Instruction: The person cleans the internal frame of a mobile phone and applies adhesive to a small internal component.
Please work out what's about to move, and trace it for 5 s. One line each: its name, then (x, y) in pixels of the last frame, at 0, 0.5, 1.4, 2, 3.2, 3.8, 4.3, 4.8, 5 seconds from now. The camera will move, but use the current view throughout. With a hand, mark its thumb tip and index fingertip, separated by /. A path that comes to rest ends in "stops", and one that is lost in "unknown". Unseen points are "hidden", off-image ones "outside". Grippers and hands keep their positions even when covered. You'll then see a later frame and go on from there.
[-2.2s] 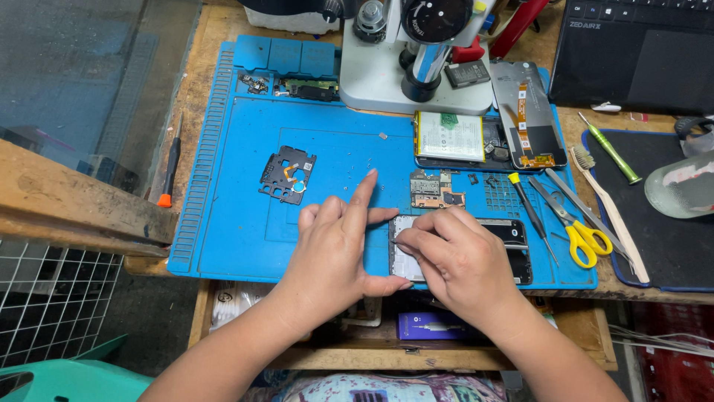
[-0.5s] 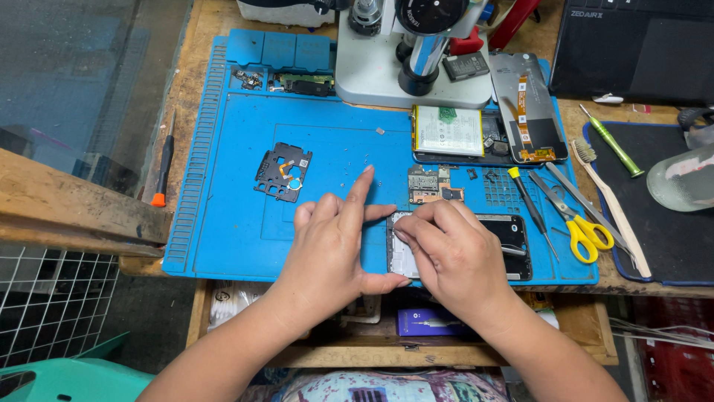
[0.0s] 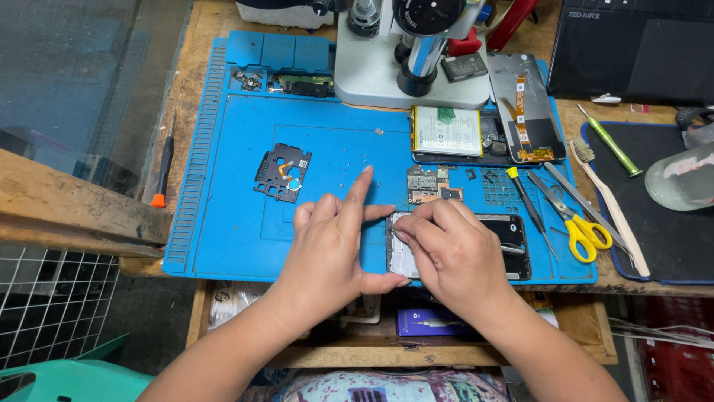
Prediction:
silver metal craft knife: (510, 250) (510, 249) (509, 246) (509, 252) (519, 256) (519, 233) (514, 243) (512, 250) (511, 251)
right hand: (403, 235)/(401, 226) (402, 237)/(401, 229) (401, 244)/(399, 234) (401, 241)/(398, 231) (403, 242)/(411, 234) (401, 219)/(405, 208) (397, 218)/(402, 212) stops

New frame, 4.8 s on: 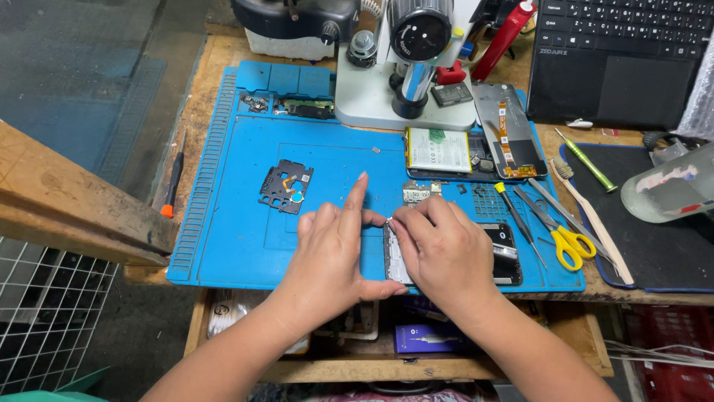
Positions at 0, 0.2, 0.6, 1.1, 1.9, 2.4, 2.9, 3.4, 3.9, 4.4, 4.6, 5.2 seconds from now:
silver metal craft knife: (502, 251) (501, 252) (500, 242) (500, 237) (499, 234) (498, 233) (501, 235) (498, 236) stops

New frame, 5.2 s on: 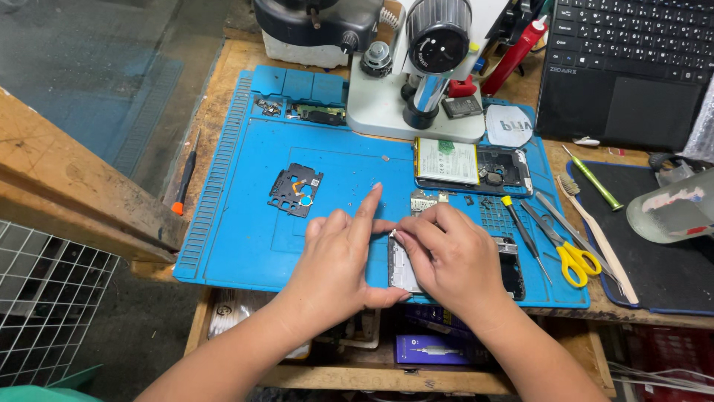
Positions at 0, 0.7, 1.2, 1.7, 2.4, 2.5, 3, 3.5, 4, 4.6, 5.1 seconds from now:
silver metal craft knife: (503, 248) (506, 258) (503, 251) (503, 259) (504, 260) (505, 258) (502, 254) (502, 257) (504, 260) (506, 269) (504, 267)
right hand: (399, 236)/(402, 229) (397, 236)/(402, 229) (391, 249)/(396, 240) (393, 263)/(397, 255) (395, 269)/(399, 259) (396, 276)/(400, 266) (396, 279)/(398, 267) (394, 270)/(398, 261) (403, 260)/(404, 247) (403, 263)/(400, 245) (406, 256)/(400, 240)

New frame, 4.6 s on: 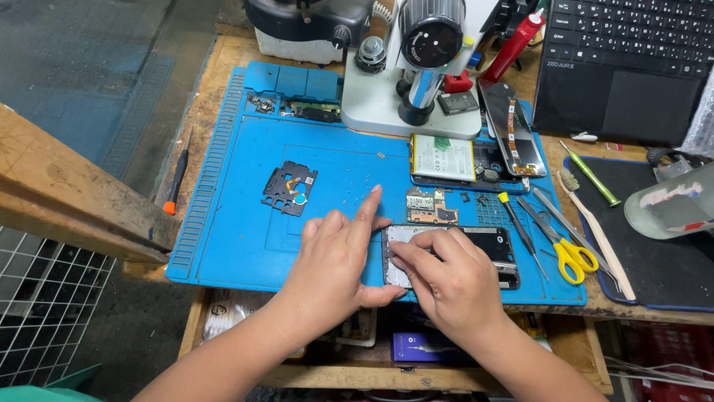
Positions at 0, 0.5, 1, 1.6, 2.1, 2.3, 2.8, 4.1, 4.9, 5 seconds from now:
right hand: (399, 262)/(396, 244) (402, 255)/(396, 239) (401, 253)/(393, 236) (401, 254)/(392, 238) (408, 279)/(392, 262) (410, 286)/(393, 274) (404, 261)/(396, 246) (401, 268)/(390, 256) (402, 272)/(390, 258) (402, 281)/(387, 266)

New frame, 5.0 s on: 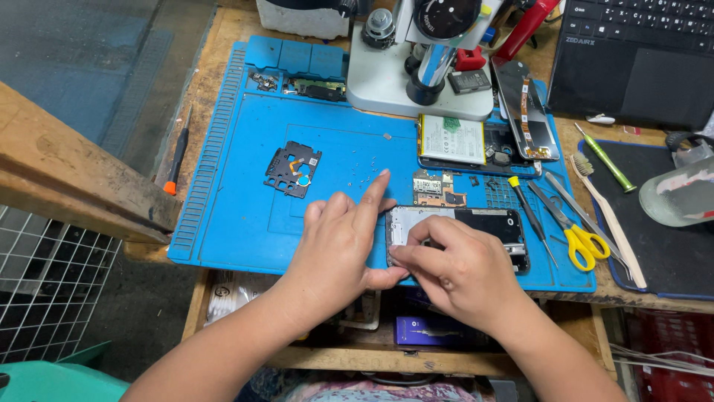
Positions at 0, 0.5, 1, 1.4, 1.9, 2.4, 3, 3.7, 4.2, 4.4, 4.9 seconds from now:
black and silver phone frame: (457, 239) (452, 236) (463, 229) (436, 203) (385, 190) (386, 188) (386, 186) (389, 187) (386, 190) (386, 192) (384, 208)
silver metal craft knife: (513, 249) (514, 242) (515, 234) (588, 181) (544, 238) (524, 222) (531, 234) (530, 240) (532, 240) (530, 243) (539, 244)
left hand: (401, 280)/(382, 172) (400, 279)/(391, 174) (422, 279)/(403, 169) (424, 283)/(439, 171) (405, 254)/(401, 161) (403, 244)/(397, 158) (402, 239)/(396, 157) (407, 253)/(402, 158) (407, 261)/(405, 159) (406, 269)/(406, 167) (408, 285)/(401, 176)
right hand: (408, 266)/(394, 250) (456, 238)/(462, 193) (511, 228)/(494, 204) (466, 246)/(429, 236) (437, 229)/(430, 210) (430, 233)/(419, 219) (428, 240)/(415, 225) (428, 245)/(415, 228) (424, 241)/(418, 228) (423, 244)/(415, 230) (433, 226)/(428, 215)

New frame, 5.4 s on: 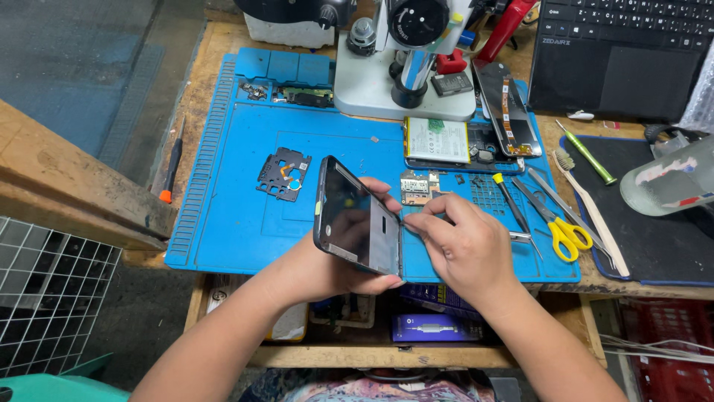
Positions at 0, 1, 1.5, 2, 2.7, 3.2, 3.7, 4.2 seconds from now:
black and silver phone frame: (359, 219) (369, 213) (369, 210) (370, 211) (374, 210) stops
silver metal craft knife: (518, 237) (521, 233) (517, 223) (518, 223) (520, 227) (534, 224) (521, 229) (522, 231)
left hand: (395, 289)/(392, 229) (405, 286)/(406, 227) (404, 284)/(407, 215) (405, 284)/(405, 230) (404, 285)/(407, 219) (404, 284)/(403, 231) (406, 285)/(406, 215) (406, 284)/(406, 216)

